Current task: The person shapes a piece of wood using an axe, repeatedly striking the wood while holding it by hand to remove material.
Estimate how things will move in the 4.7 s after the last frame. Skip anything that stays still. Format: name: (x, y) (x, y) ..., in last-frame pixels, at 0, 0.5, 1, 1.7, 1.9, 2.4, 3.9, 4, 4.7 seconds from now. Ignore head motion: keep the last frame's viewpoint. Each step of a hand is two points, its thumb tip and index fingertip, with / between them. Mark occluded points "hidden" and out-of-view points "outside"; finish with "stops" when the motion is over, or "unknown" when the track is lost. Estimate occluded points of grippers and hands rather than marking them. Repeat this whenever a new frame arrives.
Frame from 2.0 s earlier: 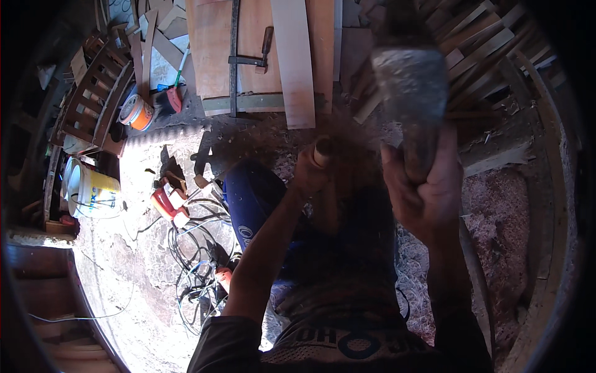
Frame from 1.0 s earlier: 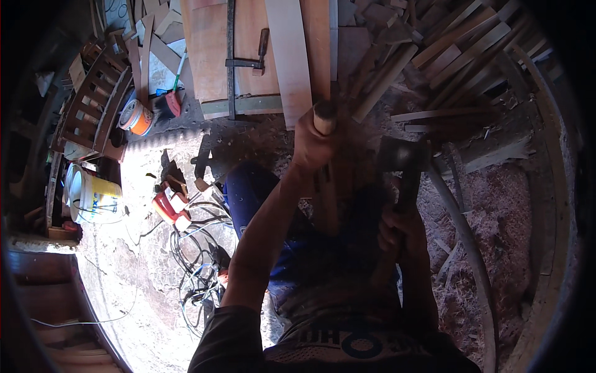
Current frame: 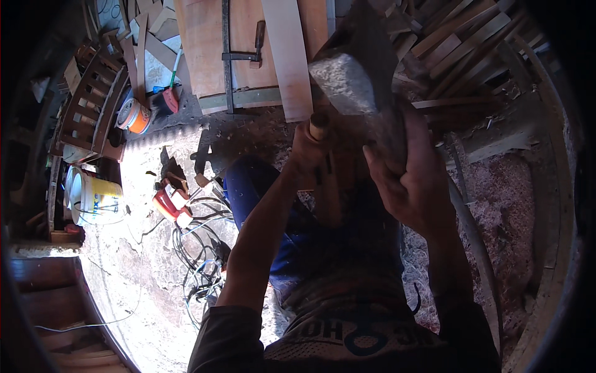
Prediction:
short-handled axe: (365, 89) (354, 69) (334, 132) (391, 154) (386, 157) (339, 105) (358, 147) (377, 150) (390, 151)
chisel with smooth pale wooden handle: (318, 131) (314, 133) (320, 128) (329, 120) (331, 119) (317, 129) (347, 215) (329, 153) (329, 112)
left hand: (335, 135)/(334, 125) (330, 138)/(332, 122) (335, 155)/(334, 141) (348, 126)/(343, 110) (350, 127)/(344, 111) (339, 129)/(338, 113) (349, 201)/(360, 185) (350, 164)/(349, 145) (345, 119)/(341, 104)
right hand: (373, 160)/(392, 107) (359, 150)/(362, 101) (360, 171)/(353, 131) (378, 195)/(388, 161) (373, 198)/(382, 163) (359, 161)/(361, 121) (369, 185)/(374, 148) (374, 192)/(385, 155) (379, 195)/(386, 161)

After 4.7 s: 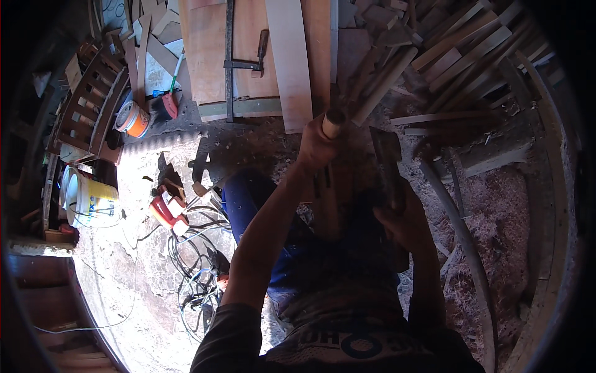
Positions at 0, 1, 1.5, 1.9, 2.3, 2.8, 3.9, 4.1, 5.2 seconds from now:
short-handled axe: (390, 168) (323, 107) (322, 97) (332, 129) (397, 170) (398, 183) (362, 144) (367, 143) (312, 105)
chisel with smooth pale wooden handle: (331, 127) (312, 134) (316, 131) (321, 143) (305, 91) (289, 128) (296, 135) (297, 134) (310, 137)
left hand: (347, 134)/(343, 119) (332, 137)/(332, 124) (333, 139)/(332, 122) (341, 157)/(339, 139) (335, 114)/(316, 96) (314, 125)/(307, 124) (318, 133)/(315, 126) (316, 132)/(314, 128) (331, 144)/(328, 129)
right hand: (379, 211)/(387, 177) (357, 156)/(353, 114) (362, 150)/(352, 117) (363, 160)/(354, 126) (385, 210)/(391, 182) (387, 221)/(393, 197) (358, 193)/(359, 150) (361, 198)/(363, 156) (349, 151)/(342, 110)

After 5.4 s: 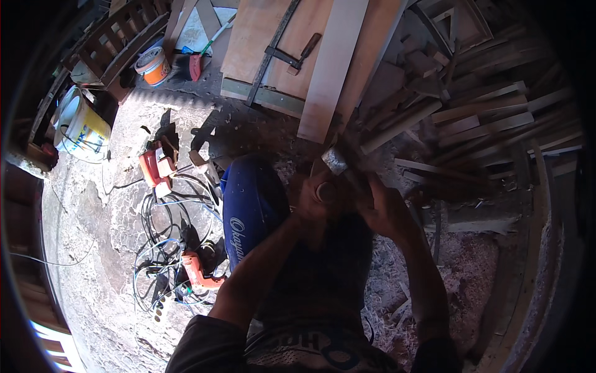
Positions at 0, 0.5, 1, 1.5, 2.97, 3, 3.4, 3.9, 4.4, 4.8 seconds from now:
short-handled axe: (345, 166) (377, 188) (365, 189) (335, 176) (357, 195) (357, 195) (361, 143) (341, 150) (387, 181) (402, 213)
chisel with smooth pale wooden handle: (324, 193) (324, 149) (329, 161) (325, 195) (313, 163) (313, 163) (321, 165) (331, 151) (343, 132) (388, 195)
left hand: (346, 174)/(349, 159) (343, 154)/(340, 149) (347, 164)/(345, 155) (344, 192)/(346, 182) (338, 165)/(339, 157) (338, 166)/(339, 158) (341, 176)/(341, 165) (338, 183)/(339, 172) (379, 153)/(374, 143) (377, 190)/(374, 182)
right hand: (361, 202)/(365, 170) (361, 225)/(373, 194) (354, 223)/(369, 187) (356, 213)/(359, 181) (355, 228)/(366, 195) (355, 229)/(366, 197) (373, 202)/(384, 162) (364, 204)/(368, 168) (369, 209)/(384, 187) (389, 228)/(399, 223)

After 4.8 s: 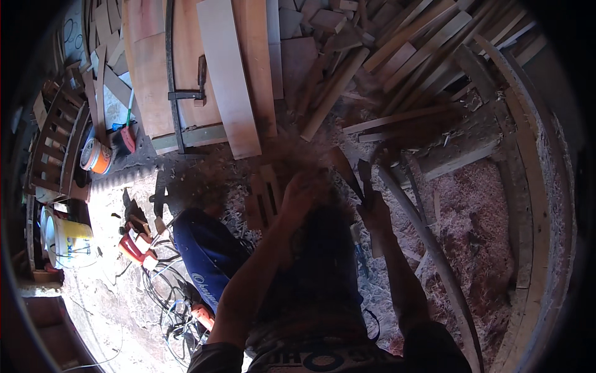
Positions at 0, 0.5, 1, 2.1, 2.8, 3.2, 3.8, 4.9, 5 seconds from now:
short-handled axe: (367, 186) (381, 222) (388, 219) (353, 212) (336, 220) (345, 218) (262, 180) (315, 215) (321, 219)
chisel with smooth pale wooden handle: (346, 173) (360, 161) (295, 271) stops
chisel with mushroomed dark handle: hidden hidden hidden (224, 170) (236, 186) (235, 187) (258, 208) (250, 211) (229, 186)
left hand: (320, 182)/(317, 172) (366, 249)/(367, 248) (371, 233)/(369, 233) (248, 167)/(232, 153) (257, 179)/(253, 176) (257, 182)/(256, 180) (279, 207)/(276, 194) (270, 191)/(265, 185) (255, 179)/(249, 175)
right hand: (359, 208)/(369, 197) (379, 237)/(385, 229) (378, 238)/(385, 230) (339, 251)/(347, 240) (326, 258)/(335, 243) (329, 257)/(340, 241) (293, 234)/(289, 199) (312, 250)/(318, 217) (315, 252)/(323, 223)

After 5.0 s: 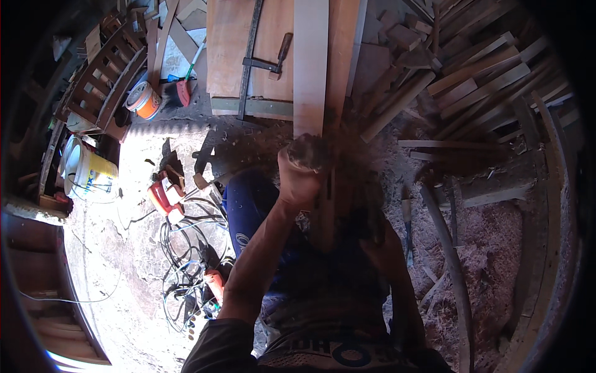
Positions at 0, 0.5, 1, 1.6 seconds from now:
short-handled axe: (374, 213) (375, 226) (358, 208) (322, 116)
chisel with mushroomed dark handle: (308, 156) (306, 141) (323, 187) hidden
left hand: (335, 156)/(331, 152) (329, 137)/(324, 140) (337, 190)/(338, 178) (337, 128)/(333, 117)
right hand: (362, 242)/(374, 217) (361, 252)/(373, 231) (356, 246)/(364, 217) (349, 157)/(348, 131)

